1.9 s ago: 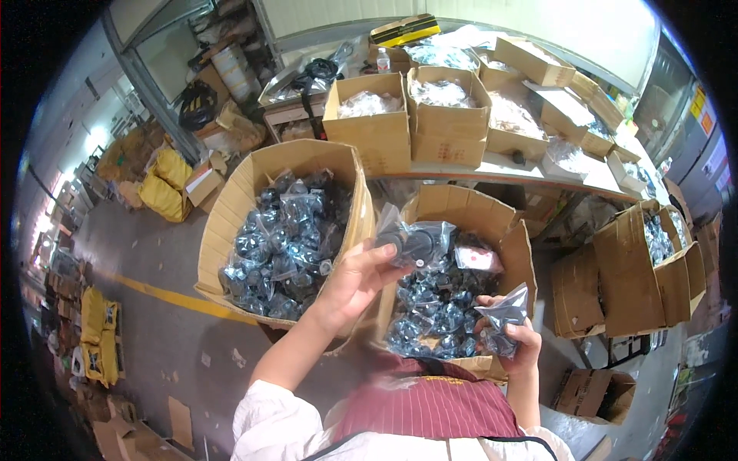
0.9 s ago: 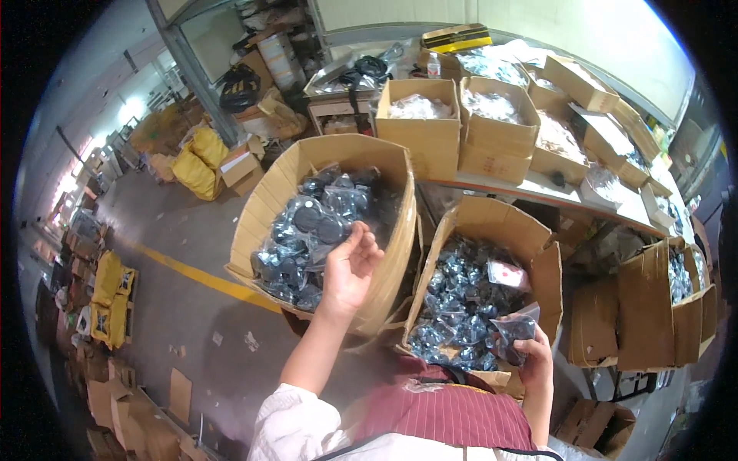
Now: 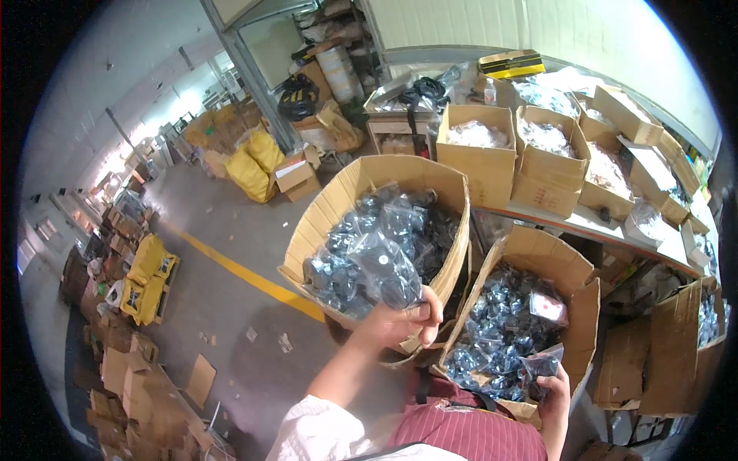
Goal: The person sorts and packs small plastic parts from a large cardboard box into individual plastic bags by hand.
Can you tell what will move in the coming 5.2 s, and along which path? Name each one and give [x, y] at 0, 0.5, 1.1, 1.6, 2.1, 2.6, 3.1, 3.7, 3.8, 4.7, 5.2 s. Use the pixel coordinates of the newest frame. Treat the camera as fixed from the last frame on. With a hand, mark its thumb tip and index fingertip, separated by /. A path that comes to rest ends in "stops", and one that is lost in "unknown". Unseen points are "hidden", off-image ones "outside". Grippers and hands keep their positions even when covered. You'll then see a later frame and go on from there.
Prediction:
clear bag of black round caps: [541, 370] [536, 364] [515, 371] [525, 358] [515, 357] [450, 292] hidden hidden hidden hidden hidden
clear bag of black round caps: hidden hidden hidden hidden hidden hidden hidden hidden hidden [517, 328] [525, 358]
clear bag of black round caps: hidden hidden hidden hidden hidden hidden hidden hidden hidden [545, 366] [556, 404]
left hand: [426, 308]/[434, 316] [390, 241]/[435, 244] [519, 372]/[523, 355] [512, 351]/[513, 339] [502, 342]/[505, 331] [445, 298]/[470, 291] [400, 308]/[408, 295] [402, 312]/[411, 297] [403, 308]/[409, 287] [416, 298]/[422, 288] [509, 366]/[515, 337]
right hand: [544, 381]/[539, 357] [543, 371]/[540, 349] [532, 388]/[528, 347] [541, 391]/[543, 354] [543, 370]/[545, 352] [533, 340]/[527, 335] [463, 378]/[455, 360] [452, 371]/[450, 363] [453, 370]/[452, 360] [548, 354]/[543, 337] [565, 384]/[552, 324]

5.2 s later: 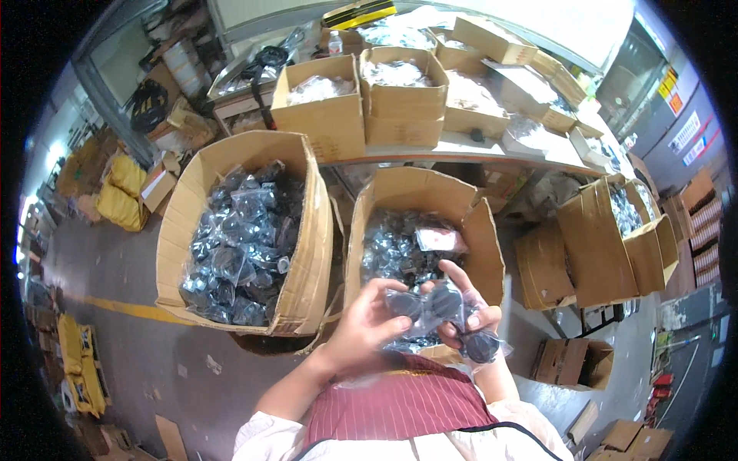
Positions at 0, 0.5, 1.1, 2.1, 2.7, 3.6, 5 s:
clear bag of black round caps: [481, 343] [441, 301] [411, 293] hidden hidden hidden hidden
left hand: [409, 322]/[405, 288] [407, 318]/[397, 279] [386, 297]/[381, 275] [265, 298]/[258, 277] [282, 297]/[284, 281] [286, 293]/[260, 272] [398, 308]/[403, 285]
right hand: [482, 322]/[443, 262] [474, 269]/[453, 260] [444, 302]/[441, 275] [397, 328]/[390, 310] [393, 326]/[390, 317] [375, 325]/[390, 320] [443, 294]/[434, 298]

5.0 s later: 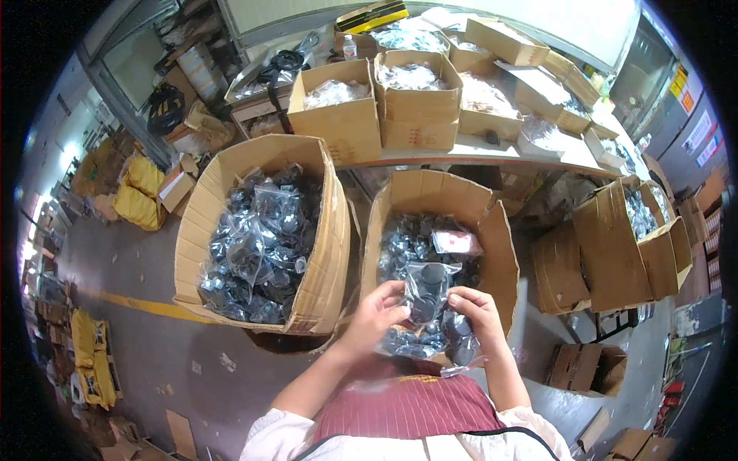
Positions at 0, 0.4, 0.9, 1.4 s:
clear bag of black round caps: [427, 290] [424, 294] [339, 237] hidden
clear bag of black round caps: [460, 340] [454, 340] [443, 334] [415, 289]
left hand: [410, 309]/[415, 287] [412, 323]/[412, 291] [303, 273]/[328, 244] [400, 300]/[398, 279]
right hand: [455, 296]/[446, 300] [447, 296]/[441, 298] [441, 293]/[431, 293] [440, 284]/[436, 259]

